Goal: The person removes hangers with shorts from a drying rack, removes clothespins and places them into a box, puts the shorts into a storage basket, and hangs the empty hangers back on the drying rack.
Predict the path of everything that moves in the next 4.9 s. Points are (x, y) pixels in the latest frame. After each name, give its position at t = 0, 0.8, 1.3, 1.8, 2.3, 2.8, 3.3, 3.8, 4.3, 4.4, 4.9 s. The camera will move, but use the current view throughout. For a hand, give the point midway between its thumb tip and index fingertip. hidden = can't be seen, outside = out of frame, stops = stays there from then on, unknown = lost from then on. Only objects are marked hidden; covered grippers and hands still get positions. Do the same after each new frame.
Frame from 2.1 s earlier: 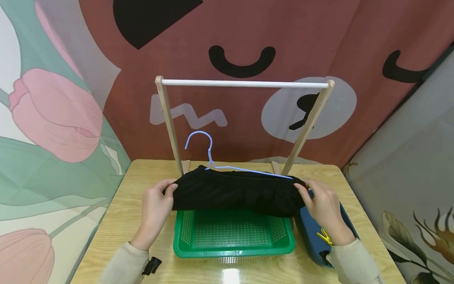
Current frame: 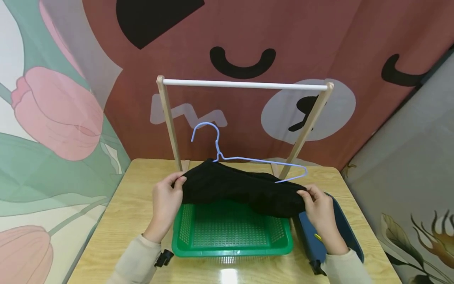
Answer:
black shorts: (241, 188) (237, 196) (238, 197) (238, 196) (238, 197) (237, 196) (237, 198) (237, 199) (234, 202) (233, 203) (230, 203)
light blue wire hanger: (223, 163) (227, 168) (231, 174) (232, 175) (234, 180) (237, 185) (238, 186) (241, 186) (253, 184) (257, 184) (266, 189)
left hand: (187, 176) (191, 178) (194, 181) (195, 181) (197, 184) (199, 186) (200, 186) (198, 186) (184, 179) (180, 179) (171, 180)
right hand: (301, 193) (266, 225) (273, 216) (281, 200) (288, 173) (279, 184) (276, 190) (281, 186) (295, 184) (298, 185) (308, 191)

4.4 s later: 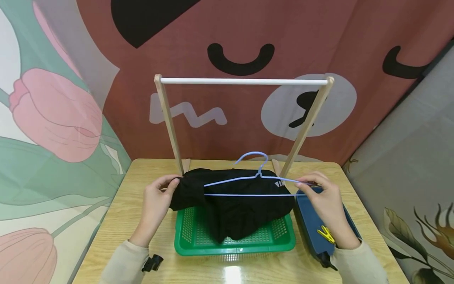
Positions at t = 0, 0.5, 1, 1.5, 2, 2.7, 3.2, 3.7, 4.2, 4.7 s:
light blue wire hanger: (258, 182) (267, 186) (274, 186) (273, 187) (273, 188) (270, 189) (268, 188) (265, 186) (259, 174) (261, 142)
left hand: (181, 179) (172, 180) (181, 191) (194, 214) (187, 194) (167, 154) (166, 134) (170, 125) (175, 130) (175, 130)
right hand: (299, 182) (309, 188) (316, 190) (315, 191) (313, 192) (311, 192) (308, 190) (305, 187) (300, 174) (303, 144)

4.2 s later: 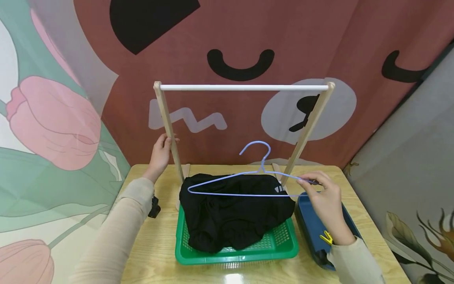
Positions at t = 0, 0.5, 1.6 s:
light blue wire hanger: (260, 180) (262, 147) hidden
right hand: (302, 179) (304, 149) unknown

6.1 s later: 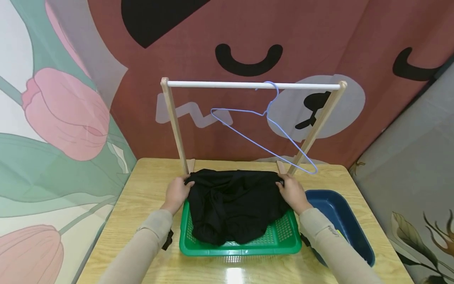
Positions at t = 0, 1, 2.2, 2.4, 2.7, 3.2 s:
black shorts: (236, 204) (235, 200) (221, 207) (221, 207) (222, 207) hidden
left hand: (193, 178) (193, 174) (196, 178) (197, 179) (204, 181) unknown
right hand: (280, 178) (278, 175) (241, 221) (242, 219) (244, 218) unknown

